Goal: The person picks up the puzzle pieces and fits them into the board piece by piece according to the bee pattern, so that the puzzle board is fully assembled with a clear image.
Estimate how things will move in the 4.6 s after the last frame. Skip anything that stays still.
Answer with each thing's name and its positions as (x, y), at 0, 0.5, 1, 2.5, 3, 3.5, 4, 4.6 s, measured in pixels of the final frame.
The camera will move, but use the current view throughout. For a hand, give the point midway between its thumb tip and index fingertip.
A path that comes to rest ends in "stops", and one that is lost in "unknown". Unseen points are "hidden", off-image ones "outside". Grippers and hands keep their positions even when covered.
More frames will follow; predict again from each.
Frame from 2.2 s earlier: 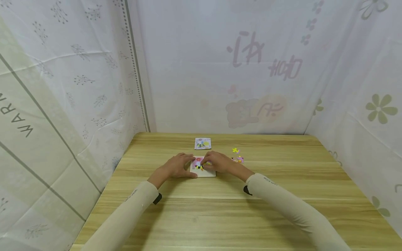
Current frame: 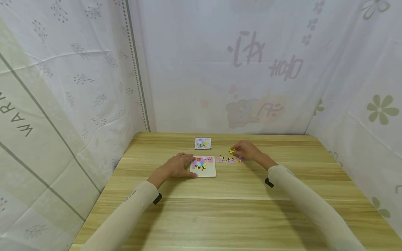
yellow bee-face puzzle piece: (232, 151) (223, 154) (216, 158) (207, 165) stops
right hand: (228, 153) (220, 155) (214, 160) (204, 167) (205, 167) (204, 168) (206, 165) (217, 161)

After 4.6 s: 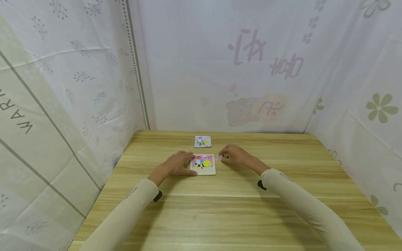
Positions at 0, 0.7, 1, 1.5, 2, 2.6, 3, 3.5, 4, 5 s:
mostly pink corner puzzle piece: (220, 158) (221, 158) (220, 158) (219, 158) (213, 160) (203, 166) (198, 168) (195, 169) stops
right hand: (217, 159) (217, 159) (217, 158) (215, 159) (209, 162) (200, 168) (195, 170) (191, 172) (191, 172) (207, 163)

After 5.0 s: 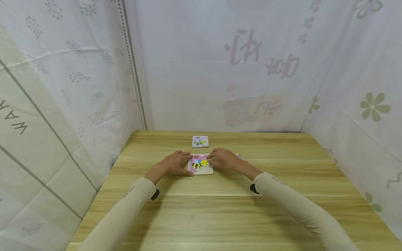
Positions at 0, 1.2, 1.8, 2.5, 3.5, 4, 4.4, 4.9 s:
pink puzzle piece with black stripe: hidden (227, 158) (222, 160) (218, 161) (203, 167) (199, 169) stops
right hand: (204, 163) (225, 158) (220, 161) (215, 163) (199, 170) stops

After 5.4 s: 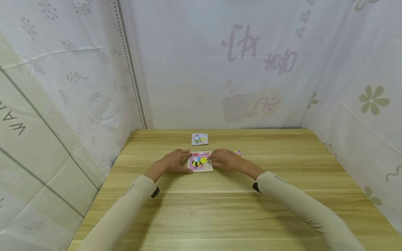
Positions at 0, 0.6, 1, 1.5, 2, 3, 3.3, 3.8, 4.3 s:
pink puzzle piece with orange spot: (238, 153) (238, 153) (238, 153) (239, 153) (235, 156) (218, 162) (212, 162) (207, 166) (207, 167)
right hand: (206, 163) (221, 155) (228, 154) (234, 154) (230, 158) (214, 163) (208, 164) (203, 167) (202, 168)

